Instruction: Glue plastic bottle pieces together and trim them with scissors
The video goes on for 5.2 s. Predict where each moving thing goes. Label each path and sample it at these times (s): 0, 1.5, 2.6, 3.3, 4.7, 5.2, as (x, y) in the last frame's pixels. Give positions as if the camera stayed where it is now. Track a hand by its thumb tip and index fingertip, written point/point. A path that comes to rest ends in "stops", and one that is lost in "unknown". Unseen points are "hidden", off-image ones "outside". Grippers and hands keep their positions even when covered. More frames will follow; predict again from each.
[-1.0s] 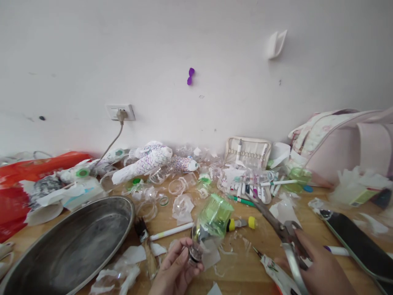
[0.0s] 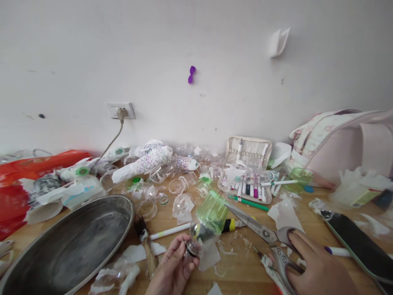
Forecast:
large metal scissors: (268, 235) (266, 233) (266, 238) (281, 236) (290, 232) (287, 228)
clear and green plastic bottle piece: (207, 222) (207, 224) (206, 227) (215, 239) (217, 241) (219, 241)
left hand: (188, 245)/(188, 239) (185, 242)/(187, 236) (181, 240)/(184, 238) (188, 257)/(191, 257) (204, 275)/(196, 267) (204, 278)/(197, 268)
right hand: (297, 259)/(286, 235) (290, 255)/(283, 242) (302, 258)/(292, 255) (323, 252)/(307, 245) (337, 245)/(320, 236) (334, 243)/(312, 230)

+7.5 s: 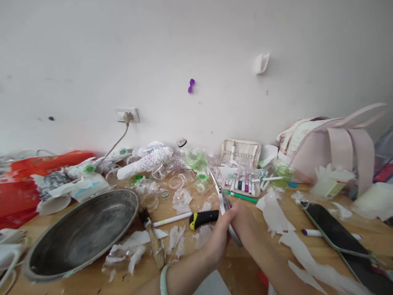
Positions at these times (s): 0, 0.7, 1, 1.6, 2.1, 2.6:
large metal scissors: (222, 199) (223, 200) (239, 205) (248, 213) (245, 217) (245, 218)
clear and green plastic bottle piece: (193, 157) (196, 155) (198, 155) (197, 201) (194, 208) (195, 209)
left hand: (234, 206)/(238, 203) (230, 207)/(238, 209) (237, 226)/(236, 217) (178, 210)/(182, 221) (179, 213)/(179, 225) (178, 216)/(178, 228)

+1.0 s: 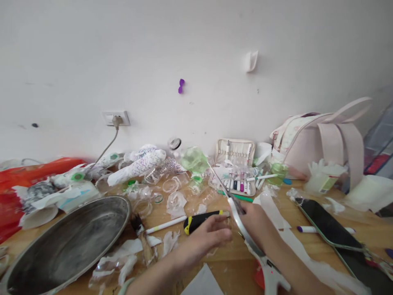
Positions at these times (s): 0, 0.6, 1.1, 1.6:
large metal scissors: (233, 206) (243, 214) (239, 217) (239, 219)
clear and green plastic bottle piece: (190, 157) (189, 205) (187, 212) (187, 213)
left hand: (230, 229)/(229, 219) (169, 216)/(174, 227) (170, 219)/(171, 231) (169, 222)/(170, 234)
right hand: (231, 206)/(236, 216) (263, 225)/(259, 220) (253, 231)/(254, 215) (251, 235)/(253, 211)

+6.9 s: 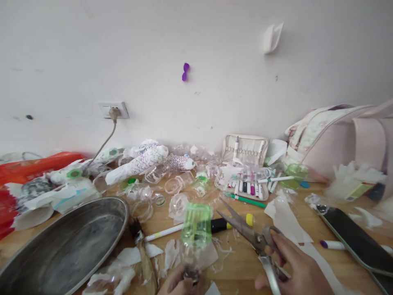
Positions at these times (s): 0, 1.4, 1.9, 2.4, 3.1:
large metal scissors: (258, 242) (252, 236) (254, 236) (253, 229) (253, 226)
right hand: (263, 260)/(266, 238) (284, 257)/(272, 235) (288, 253)/(275, 240) (283, 247)/(275, 242) (284, 241)/(275, 236)

